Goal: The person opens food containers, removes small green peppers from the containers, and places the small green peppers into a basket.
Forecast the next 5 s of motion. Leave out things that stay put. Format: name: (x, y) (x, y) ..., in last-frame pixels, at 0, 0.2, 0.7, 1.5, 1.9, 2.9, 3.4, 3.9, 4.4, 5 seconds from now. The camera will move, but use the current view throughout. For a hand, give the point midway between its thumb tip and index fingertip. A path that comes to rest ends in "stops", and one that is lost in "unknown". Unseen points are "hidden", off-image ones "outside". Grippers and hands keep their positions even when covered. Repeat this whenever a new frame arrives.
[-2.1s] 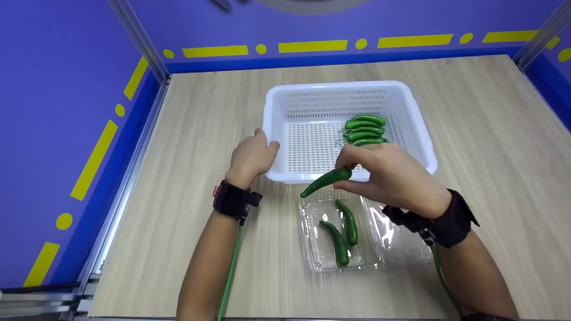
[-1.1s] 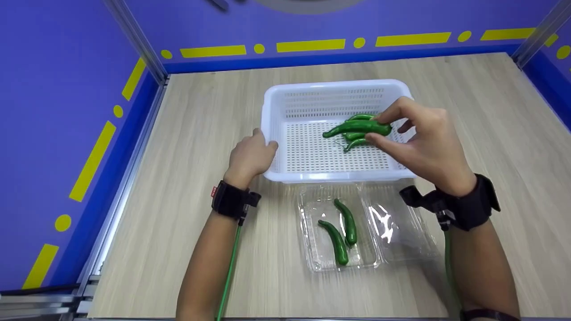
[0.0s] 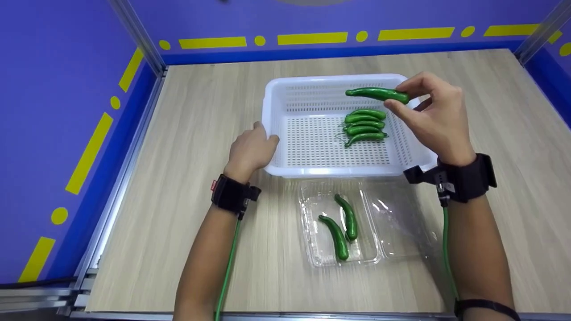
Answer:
small green pepper: (378, 94) (377, 94) (365, 110) (363, 137) (361, 141) (362, 144) stops
right hand: (395, 101) (393, 103) (380, 116) (374, 135) (377, 143) (378, 148) (379, 120) (383, 107) (392, 110) (378, 148)

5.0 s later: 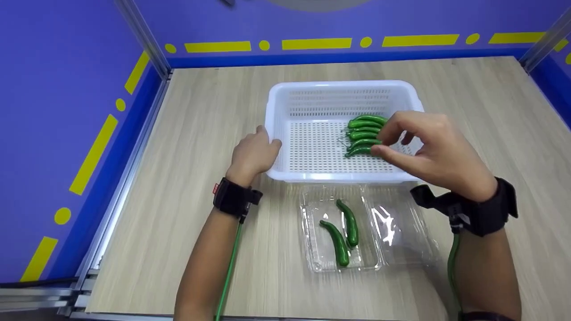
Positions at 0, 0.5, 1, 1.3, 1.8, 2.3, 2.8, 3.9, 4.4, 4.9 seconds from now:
small green pepper: (338, 242) (338, 242) (338, 242) (338, 242) (338, 245) (340, 246) (345, 243) (351, 240) (340, 238) (343, 234)
right hand: (380, 155) (350, 202) (338, 221) (331, 228) (332, 229) (333, 228) (331, 229) (341, 223) (346, 222) (352, 218)

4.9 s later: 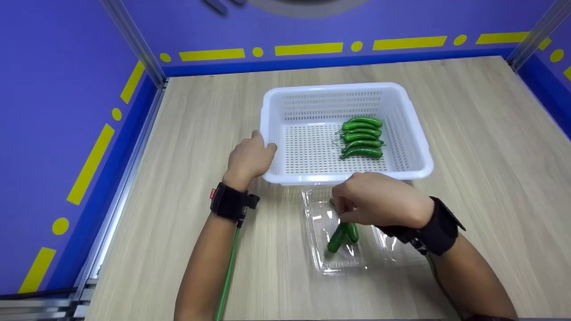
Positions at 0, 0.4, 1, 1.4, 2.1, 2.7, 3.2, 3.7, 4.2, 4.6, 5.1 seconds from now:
small green pepper: (340, 234) (340, 226) (333, 196) (335, 174) (349, 135) (361, 124) (360, 140) (360, 156) stops
right hand: (348, 218) (351, 215) (353, 189) (359, 170) (374, 137) (387, 126) (380, 134) (377, 147) (379, 155) (382, 156) (384, 154)

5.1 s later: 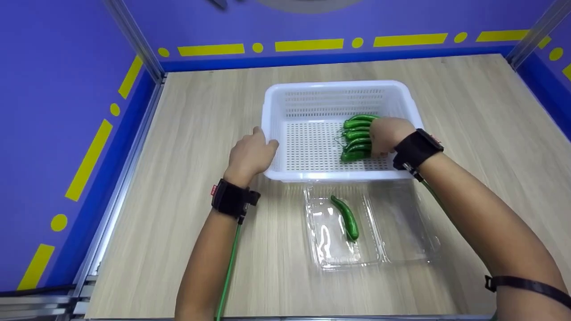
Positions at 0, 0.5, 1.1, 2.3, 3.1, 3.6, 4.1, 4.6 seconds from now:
right hand: (386, 152) (384, 154) (382, 153) (376, 119) (374, 137) (365, 159) (359, 174) (351, 201)

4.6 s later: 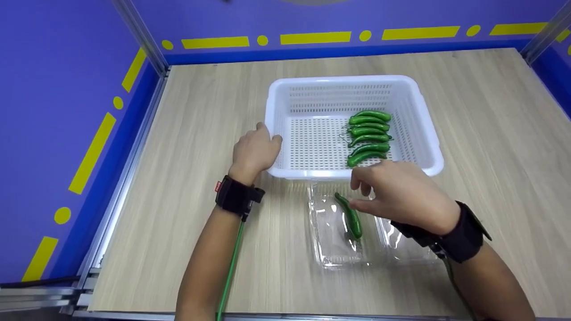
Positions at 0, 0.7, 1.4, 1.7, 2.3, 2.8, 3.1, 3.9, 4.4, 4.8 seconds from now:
small green pepper: (352, 214) (352, 214) (352, 228) (354, 235) (353, 238) (362, 236) (368, 231) (365, 200) (364, 185) (370, 161)
clear plastic clamshell container: (375, 223) (375, 223) (375, 223) (372, 235) (374, 234) (379, 231) stops
right hand: (355, 200) (352, 217) (353, 216) (345, 220) (348, 222) (357, 220) (364, 217) (364, 193) (372, 179) (386, 157)

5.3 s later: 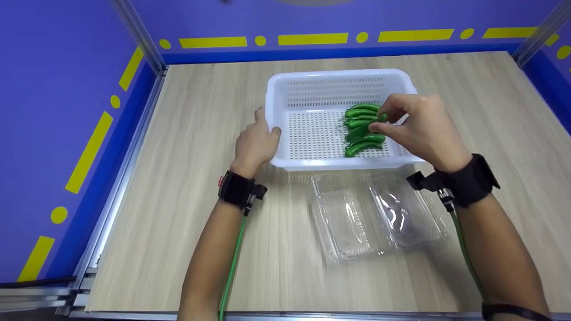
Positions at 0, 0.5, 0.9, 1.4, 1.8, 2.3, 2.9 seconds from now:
small green pepper: (366, 129) (367, 128) (366, 132) (365, 141) (366, 148) (362, 150) (360, 152)
right hand: (379, 129) (380, 130) (381, 133) (384, 144) (389, 152) (388, 158) (385, 158)

